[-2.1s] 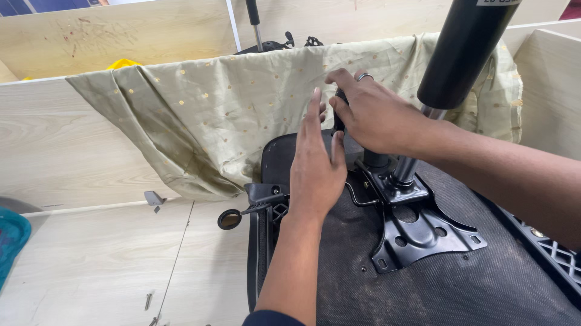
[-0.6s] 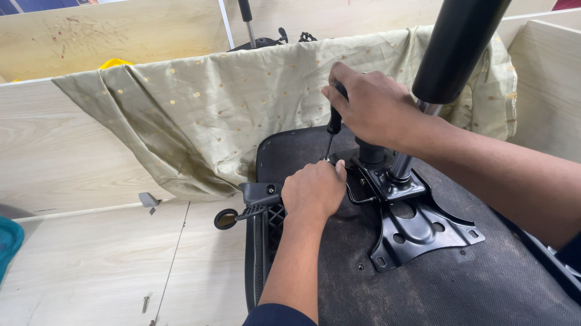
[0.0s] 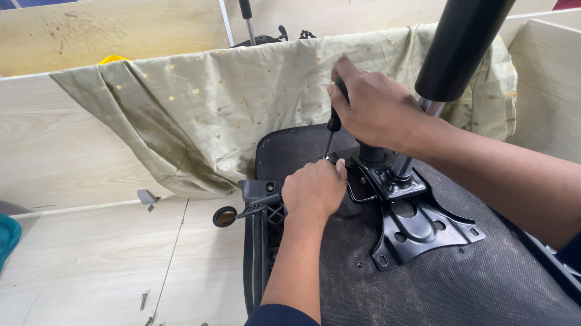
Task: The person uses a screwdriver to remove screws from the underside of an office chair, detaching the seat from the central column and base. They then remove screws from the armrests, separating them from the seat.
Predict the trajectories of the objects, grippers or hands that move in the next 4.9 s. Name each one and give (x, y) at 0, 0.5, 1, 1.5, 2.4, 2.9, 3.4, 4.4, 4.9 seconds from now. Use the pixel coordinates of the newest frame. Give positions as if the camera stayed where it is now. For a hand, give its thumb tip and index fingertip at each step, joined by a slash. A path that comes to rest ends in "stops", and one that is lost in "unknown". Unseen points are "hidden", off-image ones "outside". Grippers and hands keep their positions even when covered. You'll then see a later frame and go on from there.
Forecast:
right hand: (327, 85)/(338, 79) (330, 96)/(345, 89) (328, 94)/(346, 89) (327, 90)/(341, 86) (328, 85)/(341, 90) (334, 84)/(345, 89) (333, 86)/(345, 74) (335, 86)/(343, 80) (336, 87)/(344, 81)

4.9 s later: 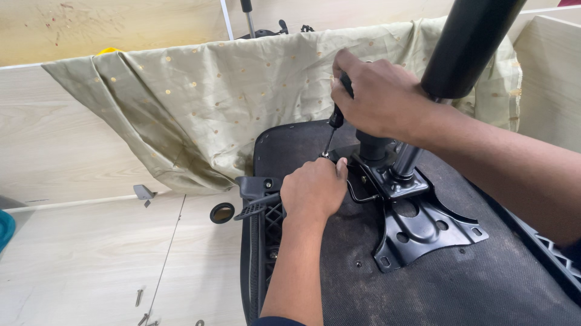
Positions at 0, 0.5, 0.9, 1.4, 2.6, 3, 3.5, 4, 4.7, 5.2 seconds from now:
black-handled screwdriver: (337, 119) (337, 120) (337, 120) (336, 120) (338, 132) (374, 165) (379, 188) (379, 191) (377, 194) (374, 192)
left hand: (342, 160)/(330, 187) (343, 160)/(331, 187) (344, 160)/(331, 186) (343, 160)/(330, 187) (333, 165)/(317, 160) (321, 171)/(316, 164) (324, 157)/(326, 155) (318, 153)/(317, 151) (338, 154)/(322, 154) (326, 154)/(317, 152)
right hand: (337, 83)/(345, 77) (331, 85)/(350, 80) (340, 84)/(349, 83) (330, 86)/(347, 79) (335, 122)/(340, 98) (396, 158)/(402, 145) (419, 184)/(424, 163) (419, 186)/(416, 155) (416, 190)/(417, 155) (416, 191)/(418, 156)

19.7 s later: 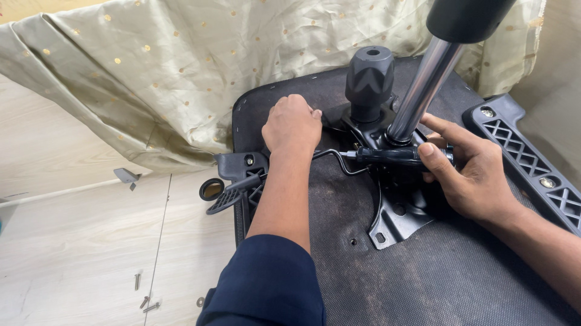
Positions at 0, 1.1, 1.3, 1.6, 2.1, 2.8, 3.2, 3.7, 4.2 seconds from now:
black-handled screwdriver: (369, 156) (370, 155) (371, 155) (370, 154) (370, 155) (371, 156) (371, 154) (369, 157) (375, 188)
silver screw: hidden hidden (312, 111) hidden hidden hidden (311, 75) hidden hidden
black seat mechanism with gas lift column: (398, 137) (398, 136) (398, 137) (398, 137) (397, 137) (399, 138) (400, 138) (400, 146) (410, 157)
left hand: (318, 114)/(309, 116) (318, 115)/(312, 113) (319, 114)/(309, 118) (320, 113)/(311, 116) (321, 113)/(308, 116) (321, 110)/(315, 117) (312, 69)/(306, 82) (332, 144)/(321, 152) (339, 162)/(330, 164)
right hand: (424, 149)/(419, 114) (424, 149)/(419, 113) (423, 148)/(419, 114) (423, 149)/(418, 114) (423, 148)/(419, 114) (425, 149)/(422, 114) (423, 150)/(420, 112) (412, 161)/(426, 112) (391, 218)/(396, 174)

